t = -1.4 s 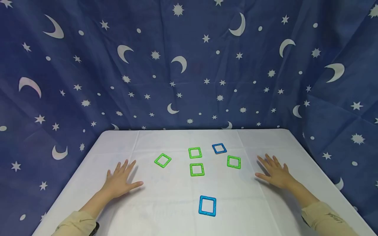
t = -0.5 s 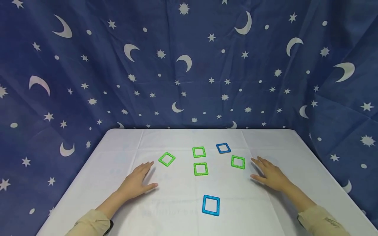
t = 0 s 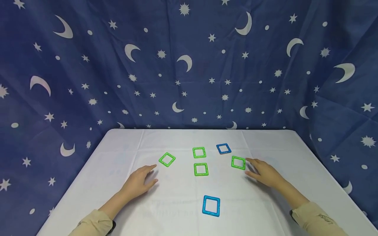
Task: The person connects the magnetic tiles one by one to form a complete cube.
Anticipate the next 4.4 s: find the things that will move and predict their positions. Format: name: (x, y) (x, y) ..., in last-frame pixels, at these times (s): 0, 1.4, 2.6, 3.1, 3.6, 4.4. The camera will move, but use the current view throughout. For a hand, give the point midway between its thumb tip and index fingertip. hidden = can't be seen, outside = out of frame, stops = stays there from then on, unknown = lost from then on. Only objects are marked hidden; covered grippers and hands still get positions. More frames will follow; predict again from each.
blue square magnetic tile: (211, 206) (211, 206) (211, 206) (210, 205) (208, 201) (206, 193)
left hand: (157, 173) (183, 190) (205, 203) (205, 204) (204, 200) (201, 193)
right hand: (245, 165) (222, 163) (202, 168) (200, 169) (200, 169) (201, 166)

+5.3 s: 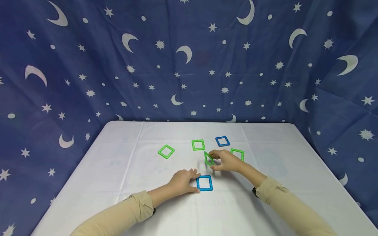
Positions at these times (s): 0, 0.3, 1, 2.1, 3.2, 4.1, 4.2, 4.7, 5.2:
green square magnetic tile: (209, 160) (212, 162) (214, 173) stops
left hand: (200, 183) (200, 183) (200, 183) (200, 184) (201, 184) (194, 167) (194, 165) (195, 156) (199, 148)
right hand: (208, 161) (210, 164) (212, 174) stops

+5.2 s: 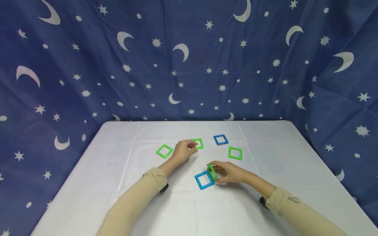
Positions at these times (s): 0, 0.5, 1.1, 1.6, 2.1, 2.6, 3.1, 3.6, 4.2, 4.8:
green square magnetic tile: (197, 144) (197, 144) (197, 144) (197, 144) (198, 144) (199, 146) (198, 149) (199, 154) (198, 158) (199, 162)
left hand: (197, 147) (198, 143) (202, 141) (199, 144) (200, 144) (201, 146) (200, 149) (202, 153) (200, 157) (199, 163)

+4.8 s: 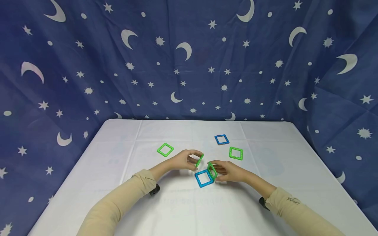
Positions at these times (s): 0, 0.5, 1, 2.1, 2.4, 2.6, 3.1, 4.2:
green square magnetic tile: (212, 171) (212, 172) (211, 171) (204, 167) stops
green square magnetic tile: (200, 161) (202, 166) (200, 167) (196, 173) stops
left hand: (200, 162) (202, 167) (201, 167) (199, 166) (196, 166) (195, 169) (197, 172) (197, 169)
right hand: (210, 172) (210, 172) (210, 171) (202, 168) (198, 169) (201, 169) (206, 172) (206, 173)

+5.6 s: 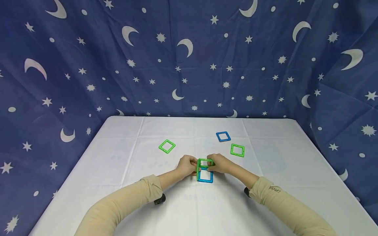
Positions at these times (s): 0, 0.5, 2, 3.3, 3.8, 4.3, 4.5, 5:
left hand: (199, 167) (197, 166) (194, 169) stops
right hand: (208, 169) (210, 168) (218, 160) (230, 149) stops

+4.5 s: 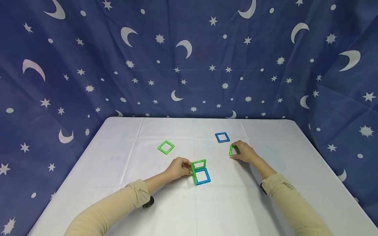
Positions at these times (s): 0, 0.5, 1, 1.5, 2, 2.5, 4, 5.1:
green square magnetic tile: (235, 151) (234, 151) (229, 151) (226, 152) (223, 154) (219, 154) (205, 162) (204, 160)
right hand: (231, 151) (230, 151) (226, 150) (221, 150) (219, 151) (216, 152) (204, 161) (202, 157)

